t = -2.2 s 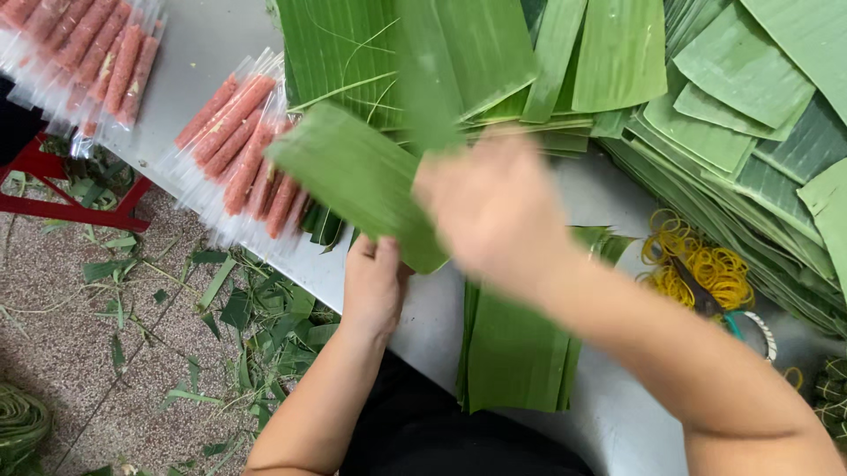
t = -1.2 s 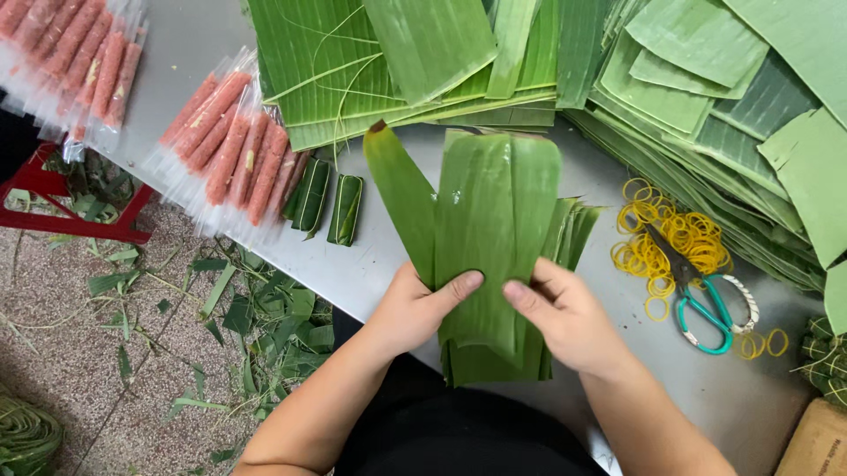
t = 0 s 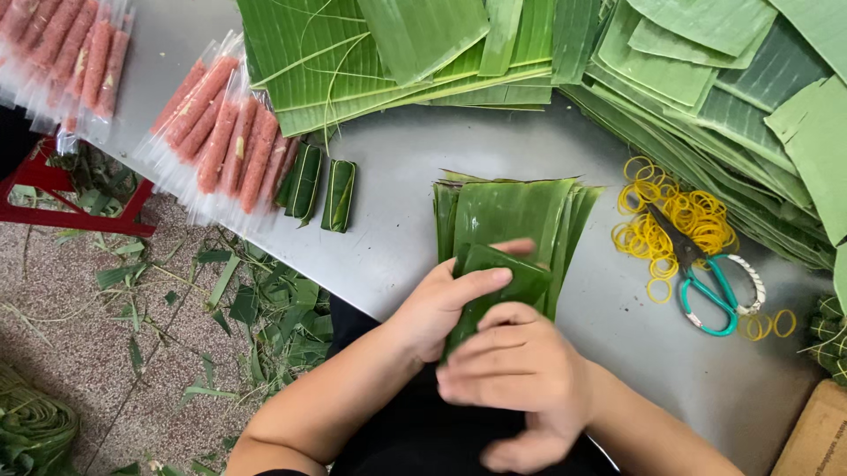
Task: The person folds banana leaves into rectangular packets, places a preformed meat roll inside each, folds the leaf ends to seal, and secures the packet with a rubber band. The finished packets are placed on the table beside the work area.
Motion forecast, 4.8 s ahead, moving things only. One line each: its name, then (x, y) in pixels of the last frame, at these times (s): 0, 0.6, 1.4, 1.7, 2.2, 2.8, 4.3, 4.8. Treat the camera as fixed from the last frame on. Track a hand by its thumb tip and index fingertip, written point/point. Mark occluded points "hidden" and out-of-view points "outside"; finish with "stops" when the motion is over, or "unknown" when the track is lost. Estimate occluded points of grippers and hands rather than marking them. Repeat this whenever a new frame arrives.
banana leaf wrap: (500, 294) (502, 303) (500, 257) (510, 258) (510, 258) (512, 262) (483, 294) (497, 283)
pink meat roll in plastic: hidden hidden (224, 83) (479, 285) (499, 296) (511, 293) hidden hidden
left hand: (498, 273)/(524, 247) (505, 332)/(485, 219) (238, 108)/(229, 104) (474, 288)/(481, 276) (464, 286)/(450, 293) (502, 316)/(508, 282) (455, 356)/(460, 342) (483, 277)/(485, 255)
right hand: (479, 437)/(447, 382) (508, 314)/(511, 296) (476, 329)/(476, 286) (517, 316)/(509, 290) (542, 304)/(528, 310) (523, 322)/(523, 299) (508, 365)/(502, 297) (504, 317)/(502, 281)

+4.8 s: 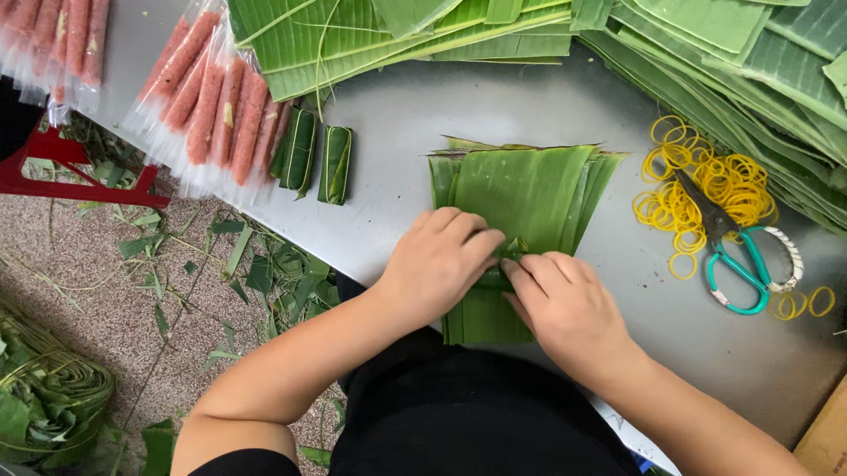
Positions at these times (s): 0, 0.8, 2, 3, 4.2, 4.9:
banana leaf wrap: (500, 271) (505, 247) (490, 254) (514, 333) (551, 340) (533, 324)
left hand: (487, 263)/(489, 239) (488, 260)/(495, 236) (493, 291)/(489, 228) (518, 352)/(534, 281) (532, 381)/(561, 287) (529, 393)/(530, 261)
right hand: (511, 303)/(508, 266) (514, 265)/(512, 226) (503, 320)/(492, 274) (514, 354)/(515, 318) (578, 300)/(551, 287) (670, 251)/(681, 247)

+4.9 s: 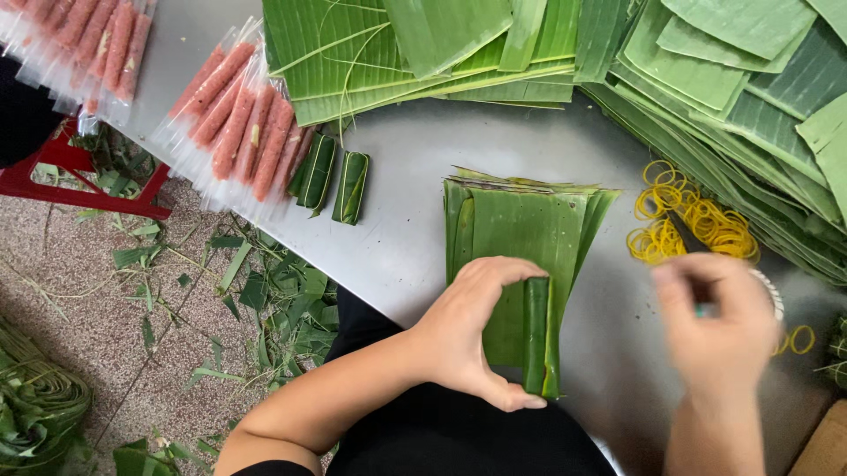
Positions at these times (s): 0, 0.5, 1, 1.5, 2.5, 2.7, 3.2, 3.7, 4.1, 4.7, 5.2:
banana leaf wrap: (537, 335) (525, 329) (502, 296) (500, 330) (365, 180) (377, 169) (367, 170) (358, 171) stops
banana leaf wrap: (445, 32) (445, 32) (445, 32) (445, 32) (445, 32) (445, 32) (412, 43) (440, 192) (447, 181) (499, 230) (500, 239)
yellow rubber band: hidden (546, 297) (540, 294) (534, 291) hidden hidden hidden hidden (354, 171) stops
left hand: (530, 402)/(535, 275) (514, 375)/(526, 271) (496, 310)/(522, 266) (524, 366)/(478, 287) (358, 244)/(363, 180) (381, 244)/(384, 193) (370, 173)/(375, 138) (423, 234)/(430, 212) (423, 221)/(438, 195) (481, 264)/(486, 246) (487, 260)/(491, 229)
right hand: (663, 275)/(673, 272) (567, 328)/(559, 327) (509, 367)/(514, 340) (525, 314)/(517, 261) (432, 170)/(435, 125) (410, 143)/(412, 77) (414, 178)/(406, 133) (528, 48)/outside (554, 154)/(537, 119) (535, 270)/(518, 273) (532, 280)/(533, 262)

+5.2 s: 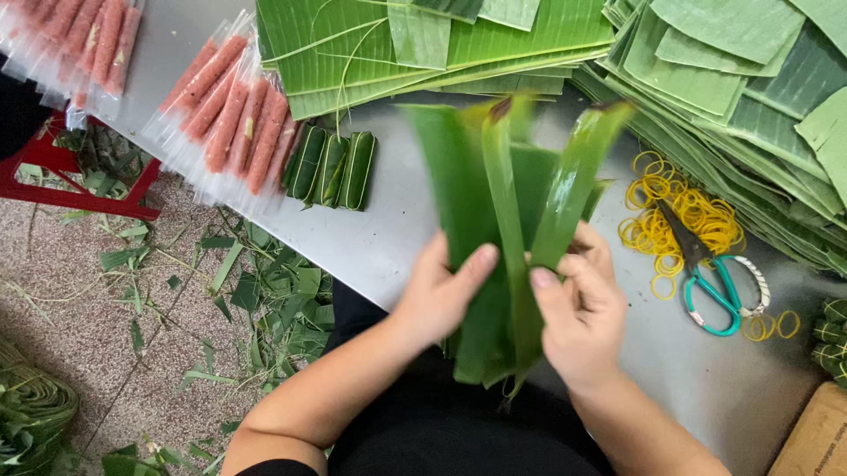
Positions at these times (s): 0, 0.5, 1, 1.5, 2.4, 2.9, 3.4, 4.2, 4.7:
banana leaf wrap: (503, 238) (511, 312) (498, 325) (517, 269) (522, 258) (522, 258) (527, 254) (511, 248) (516, 279)
pink meat roll in plastic: hidden hidden hidden hidden (490, 292) (513, 296) hidden hidden hidden
left hand: (491, 260)/(492, 229) (501, 292)/(533, 279) (521, 316)/(523, 307) (434, 249)/(426, 205) (464, 285)/(481, 271) (489, 306)/(487, 293) (506, 289)/(509, 270) (462, 351)/(488, 333) (500, 297)/(503, 275)
right hand: (536, 279)/(537, 261) (565, 299)/(565, 278) (516, 308)/(534, 276) (552, 311)/(553, 295) (529, 315)/(526, 311) (526, 314)/(539, 302) (524, 310)/(531, 282) (530, 283)/(521, 257) (528, 298)/(526, 279)

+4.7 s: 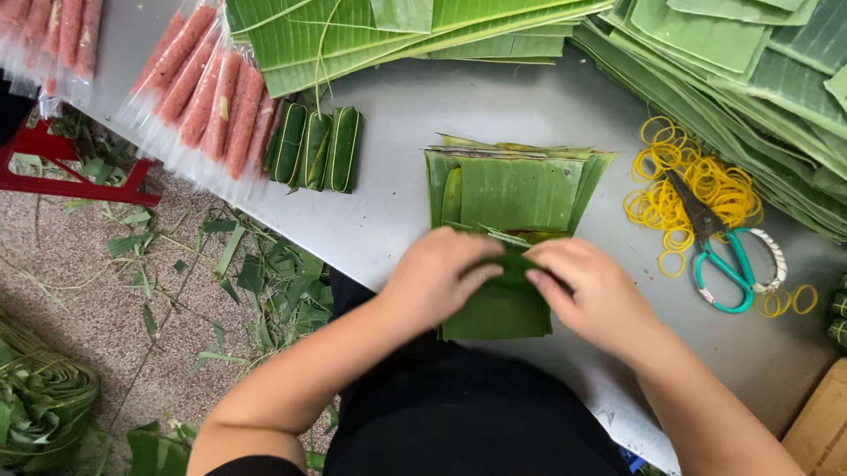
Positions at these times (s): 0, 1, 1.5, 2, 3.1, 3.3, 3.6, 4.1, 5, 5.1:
banana leaf wrap: (511, 258) (509, 247) (503, 193) (504, 267) (525, 310) (501, 316) (508, 317) (523, 298) (525, 318) (519, 302)
left hand: (495, 277)/(498, 254) (494, 264)/(501, 245) (494, 217)/(503, 164) (512, 285)/(523, 239) (508, 319)/(526, 265) (494, 312)/(529, 302) (505, 315)/(530, 278) (489, 331)/(534, 254) (520, 370)/(518, 253) (518, 362)/(512, 236)
right hand: (524, 277)/(522, 258) (517, 263)/(519, 228) (512, 217)/(516, 175) (527, 259)/(516, 211) (518, 324)/(509, 295) (509, 308)/(509, 294) (499, 325)/(497, 293) (550, 276)/(527, 259) (706, 162)/(710, 163) (683, 173)/(696, 177)

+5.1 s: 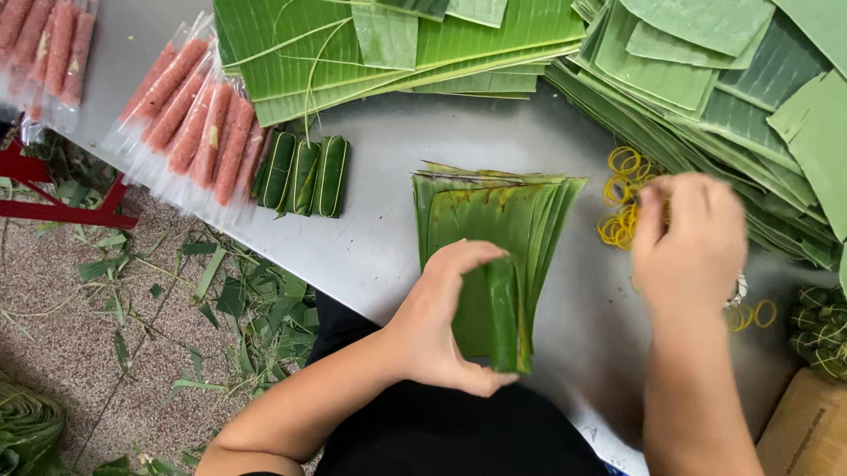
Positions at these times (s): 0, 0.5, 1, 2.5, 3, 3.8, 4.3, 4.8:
banana leaf wrap: (504, 317) (495, 317) (455, 277) (304, 201) (288, 175) stops
yellow rubber band: (659, 201) (514, 280) hidden (303, 197) (293, 175) stops
dark and pale banana leaf pieces: (447, 9) (447, 9) (447, 9) (430, 5) (460, 37) (666, 145) (533, 180) (423, 229)
left hand: (505, 377)/(495, 255) (483, 358)/(487, 257) (433, 299)/(476, 228) (322, 252)/(286, 163) (347, 188)/(392, 169) (458, 311)/(421, 316) (350, 315)/(320, 241) (430, 251)/(456, 222)
right hand: (649, 193)/(661, 197) (525, 286)/(521, 289) (475, 345)/(476, 319) (444, 57)/(449, 23) (493, 116)/(490, 111) (607, 179)/(609, 160) (495, 230)/(485, 215) (491, 68)/(478, 53)

